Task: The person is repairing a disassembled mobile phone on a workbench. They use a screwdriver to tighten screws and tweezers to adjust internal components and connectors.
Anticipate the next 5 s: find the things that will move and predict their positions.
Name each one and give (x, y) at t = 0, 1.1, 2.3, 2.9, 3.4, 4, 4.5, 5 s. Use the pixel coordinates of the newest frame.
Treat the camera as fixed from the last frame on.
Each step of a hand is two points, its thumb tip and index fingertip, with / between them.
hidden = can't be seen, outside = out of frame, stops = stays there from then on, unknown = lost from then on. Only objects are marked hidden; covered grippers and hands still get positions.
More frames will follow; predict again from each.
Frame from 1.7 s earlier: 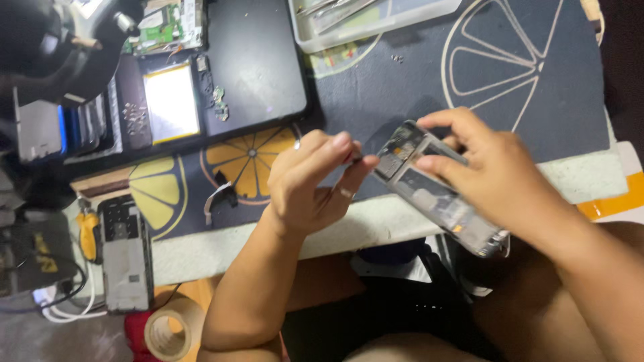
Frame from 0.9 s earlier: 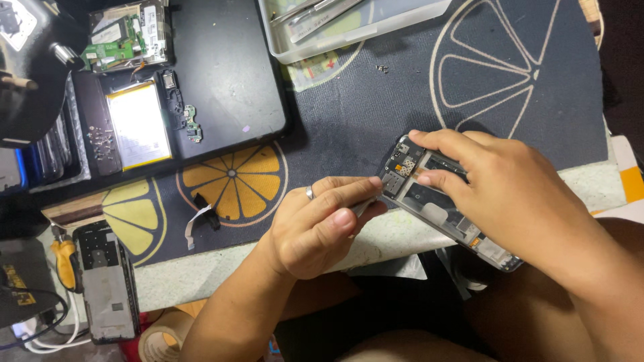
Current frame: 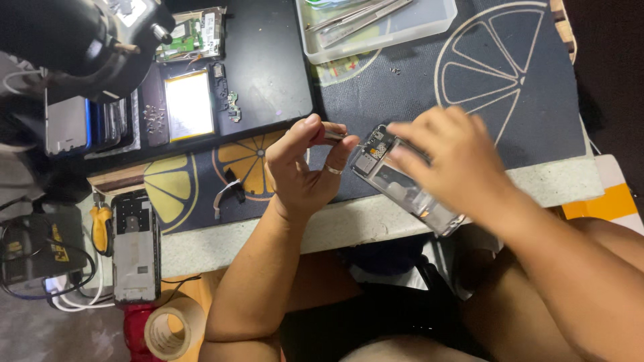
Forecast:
opened smartphone frame: (412, 181) (405, 146) (405, 146) (405, 146) (405, 146) (403, 175) (413, 195) (412, 189)
red-capped precision screwdriver: (333, 134) (334, 115) (336, 123) (341, 125) (331, 123) (347, 145) (353, 149) (361, 144)
left hand: (351, 141)/(312, 118) (355, 129)/(321, 95) (356, 139)/(323, 106) (359, 140)/(333, 104) (349, 135)/(318, 100) (363, 147)/(345, 121) (371, 149)/(356, 124) (374, 146)/(361, 122)
right hand: (394, 157)/(392, 130) (414, 108)/(402, 85) (422, 97)/(429, 74) (408, 86)/(413, 87) (420, 80)/(417, 81) (375, 201)/(369, 151) (378, 209)/(387, 160) (377, 209)/(384, 157)

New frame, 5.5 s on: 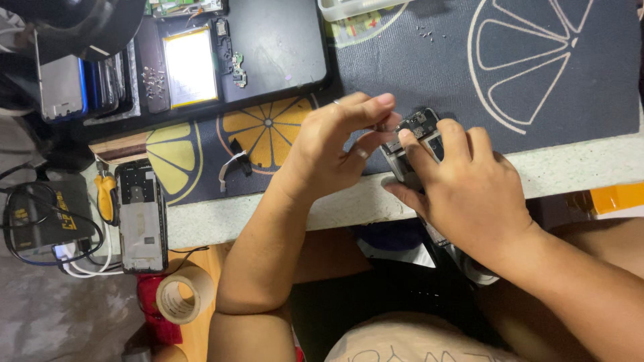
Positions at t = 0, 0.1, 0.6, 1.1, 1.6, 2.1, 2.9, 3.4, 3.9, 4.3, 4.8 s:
red-capped precision screwdriver: (381, 123) (374, 127) (380, 116) (382, 119) (389, 127) (374, 111) (388, 125) (394, 127) (396, 127) (390, 125) (377, 115)
left hand: (391, 131)/(387, 97) (398, 133)/(386, 88) (388, 127)/(384, 84) (388, 129)/(386, 92) (400, 135)/(396, 100) (389, 117)/(382, 80) (395, 133)/(390, 98) (400, 131)/(398, 103) (401, 138)/(398, 105) (396, 140)/(395, 104) (394, 126)/(378, 83)
right hand: (390, 189)/(405, 137) (392, 191)/(405, 136) (388, 187)/(405, 135) (391, 189)/(406, 134) (391, 189)/(406, 135) (391, 187)/(406, 136) (391, 191)/(405, 135) (390, 155)/(394, 137) stops

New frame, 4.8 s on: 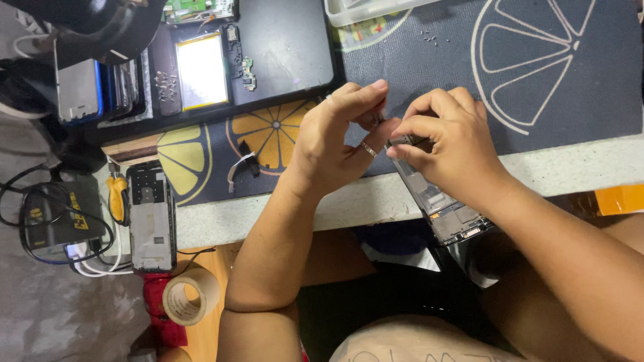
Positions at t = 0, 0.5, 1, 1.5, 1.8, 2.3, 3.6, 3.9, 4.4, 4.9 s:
opened smartphone frame: (439, 178) (437, 177) (441, 177) (441, 177) (441, 177) (433, 183) (430, 184) (433, 188) stops
red-capped precision screwdriver: (379, 114) (374, 113) (382, 124) (382, 115) (381, 114) (385, 126) (398, 128) (395, 129) (405, 137) (395, 126)
left hand: (396, 124)/(380, 82) (393, 121)/(367, 83) (394, 132)/(377, 94) (396, 127)/(379, 88) (395, 124)/(375, 85) (399, 136)/(383, 102) (402, 151)/(401, 109) (395, 145)/(399, 108) (405, 144)/(405, 119) (396, 138)/(393, 110)
right hand: (389, 157)/(396, 140) (389, 150)/(394, 138) (438, 75)/(439, 64) (458, 53)/(452, 35) (471, 43)/(467, 27) (395, 173)/(402, 140) (398, 162)/(404, 142) (400, 161)/(402, 147) (397, 155)/(404, 141) (397, 157)/(401, 142)

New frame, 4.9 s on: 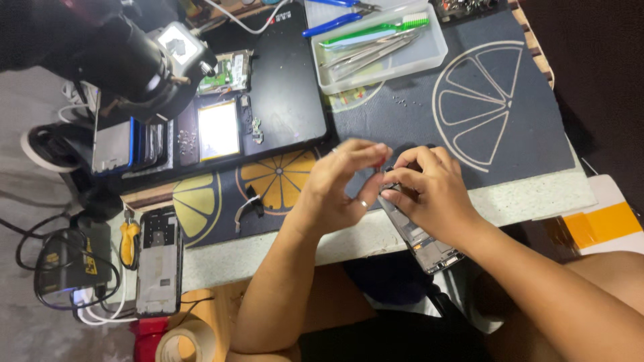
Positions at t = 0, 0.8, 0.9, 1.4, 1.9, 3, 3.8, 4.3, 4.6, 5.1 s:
opened smartphone frame: (420, 221) (422, 226) (422, 227) (421, 221) (420, 220) (419, 202) (416, 233) stops
red-capped precision screwdriver: (381, 167) (382, 176) (381, 176) (367, 170) (371, 170) (376, 170) (366, 170) (367, 172) (368, 171) (342, 157)
left hand: (383, 177)/(379, 154) (383, 189)/(385, 156) (394, 187)/(392, 150) (381, 174)/(358, 147) (385, 176)/(364, 146) (387, 177)/(374, 141) (377, 177)/(363, 145) (377, 179)/(365, 146) (379, 180)/(367, 148) (353, 163)/(349, 133)
right hand: (385, 196)/(387, 183) (387, 196)/(391, 186) (388, 198)/(389, 185) (386, 197)/(385, 184) (386, 192)/(386, 185) (434, 104)/(431, 95) (402, 200)/(398, 175) (389, 198)/(388, 176) (388, 200)/(390, 176) (393, 207)/(387, 177)

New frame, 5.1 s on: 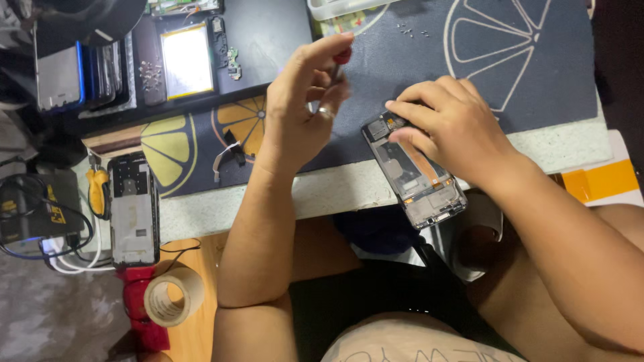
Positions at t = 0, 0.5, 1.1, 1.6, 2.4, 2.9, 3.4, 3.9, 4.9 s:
opened smartphone frame: (414, 169) (437, 108) (455, 69) (453, 56) (455, 64) (459, 74) (454, 70) (449, 68) (454, 74)
red-capped precision screwdriver: (336, 74) (340, 77) (347, 81) (356, 71) (372, 57) (350, 56) (371, 61) (347, 53) (378, 62)
left hand: (349, 85)/(345, 40) (348, 74)/(328, 52) (363, 98)/(330, 61) (359, 89)/(338, 52) (371, 73)/(360, 40) (365, 65)/(319, 31) (377, 75)/(353, 40) (348, 65)/(308, 30) (381, 82)/(366, 41)
right hand: (391, 141)/(387, 106) (409, 150)/(404, 81) (419, 127)/(408, 86) (419, 126)/(405, 81) (418, 129)/(406, 84) (418, 135)/(406, 86) (419, 131)/(407, 85) (419, 126)/(409, 86) (418, 133)/(407, 93)

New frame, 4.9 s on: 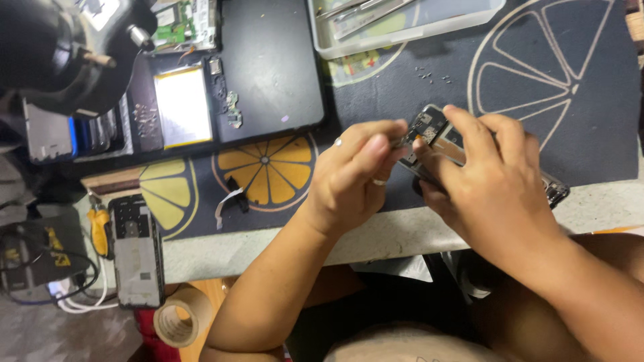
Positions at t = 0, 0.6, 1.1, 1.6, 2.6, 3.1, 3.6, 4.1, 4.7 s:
opened smartphone frame: (480, 168) (451, 194) (452, 195) (448, 186) (457, 184) stops
red-capped precision screwdriver: (392, 144) (387, 174) (401, 172) (395, 159) (405, 167) (392, 168) (382, 165) (386, 164) (369, 143)
left hand: (395, 151)/(380, 139) (383, 174)/(384, 167) (408, 169)/(410, 149) (411, 161)/(395, 140) (399, 178)/(398, 161) (410, 177)/(395, 148) (399, 170)/(388, 144) (401, 175)/(386, 148) (388, 145)/(354, 115)
right hand: (433, 193)/(423, 152) (417, 223)/(400, 191) (402, 220)/(402, 189) (396, 169)/(393, 161) (398, 164)/(400, 154) (396, 166)/(397, 153) (403, 164)/(398, 152) stops

